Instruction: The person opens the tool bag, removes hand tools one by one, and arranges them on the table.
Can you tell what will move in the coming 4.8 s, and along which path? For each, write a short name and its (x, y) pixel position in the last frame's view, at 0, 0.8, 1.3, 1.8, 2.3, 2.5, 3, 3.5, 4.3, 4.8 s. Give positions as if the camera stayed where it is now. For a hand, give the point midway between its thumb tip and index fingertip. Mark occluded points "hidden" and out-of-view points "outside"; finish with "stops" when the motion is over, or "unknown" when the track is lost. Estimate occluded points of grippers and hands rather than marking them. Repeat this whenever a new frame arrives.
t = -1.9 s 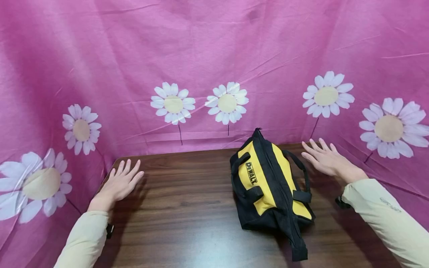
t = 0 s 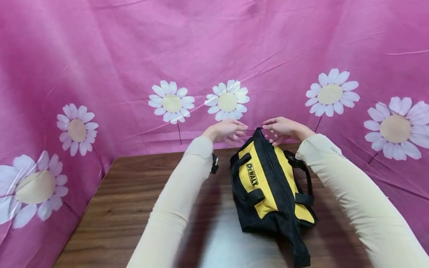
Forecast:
left hand: (252, 128) (260, 130) (260, 131) (261, 130) (259, 133) (260, 135) (259, 134) (261, 133) (258, 132) (257, 130)
right hand: (268, 125) (265, 129) (266, 130) (265, 129) (264, 130) (264, 131) (267, 135) (271, 143) (276, 156) (285, 171)

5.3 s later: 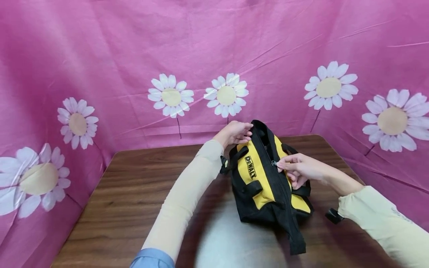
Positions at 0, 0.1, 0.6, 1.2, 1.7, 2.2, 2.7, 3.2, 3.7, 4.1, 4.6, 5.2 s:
left hand: (258, 127) (261, 131) (271, 160) (273, 158) (273, 150) (266, 147) (259, 147) (268, 144) (274, 157) (272, 161) (261, 164) (252, 172)
right hand: (284, 170) (284, 170) (283, 169) (284, 165) (301, 177) (320, 203) (331, 227) (301, 156) (288, 155) (289, 155) (299, 156) (308, 158)

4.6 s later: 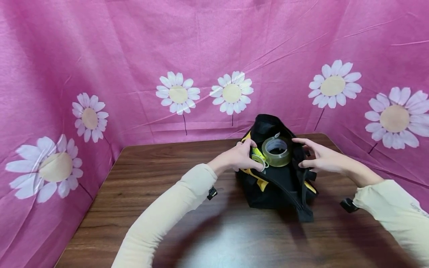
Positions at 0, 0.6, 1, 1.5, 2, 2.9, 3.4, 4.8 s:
left hand: (265, 159) (256, 166) (252, 170) (248, 169) (242, 174) (241, 176) (242, 174) (284, 138)
right hand: (302, 152) (311, 153) (313, 158) (320, 156) (320, 164) (313, 171) stops

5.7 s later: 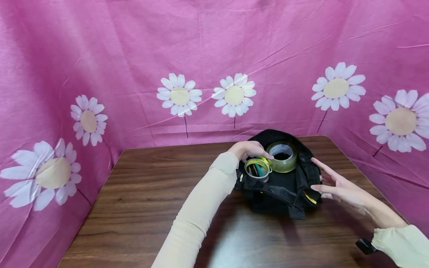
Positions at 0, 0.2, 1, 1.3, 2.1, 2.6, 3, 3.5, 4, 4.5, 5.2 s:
white tape roll with yellow core: (257, 170) (257, 170) (266, 175) (268, 172) (268, 172) (268, 166) (271, 158) (264, 146) (221, 143) (168, 151) (130, 179)
left hand: (277, 159) (275, 160) (263, 170) (264, 169) (273, 166) (277, 160) (278, 151) (266, 137) (219, 136) (164, 155) (126, 182)

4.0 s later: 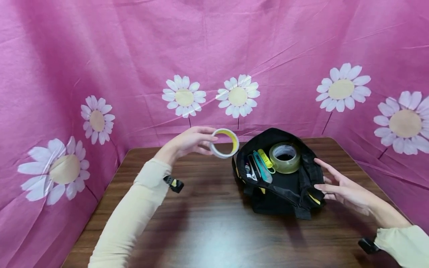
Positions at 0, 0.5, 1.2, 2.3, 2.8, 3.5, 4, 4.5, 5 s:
white tape roll with yellow core: (224, 143) (172, 150) (136, 177) (131, 177) stops
left hand: (222, 136) (168, 154) (132, 180) (126, 188) (127, 184) (158, 165) (196, 154) (235, 145) (265, 140)

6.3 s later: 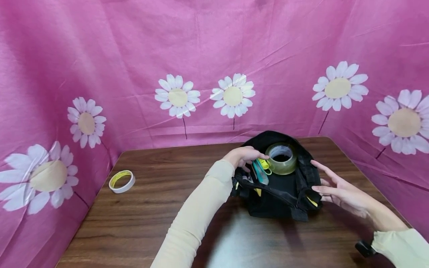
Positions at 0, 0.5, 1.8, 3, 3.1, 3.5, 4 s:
blue and white glue stick: (243, 173) (243, 173) hidden (244, 159) (235, 159) (199, 159) (169, 180)
left hand: (271, 157) (265, 158) (267, 176) (253, 153) (243, 152) (206, 160) (173, 181)

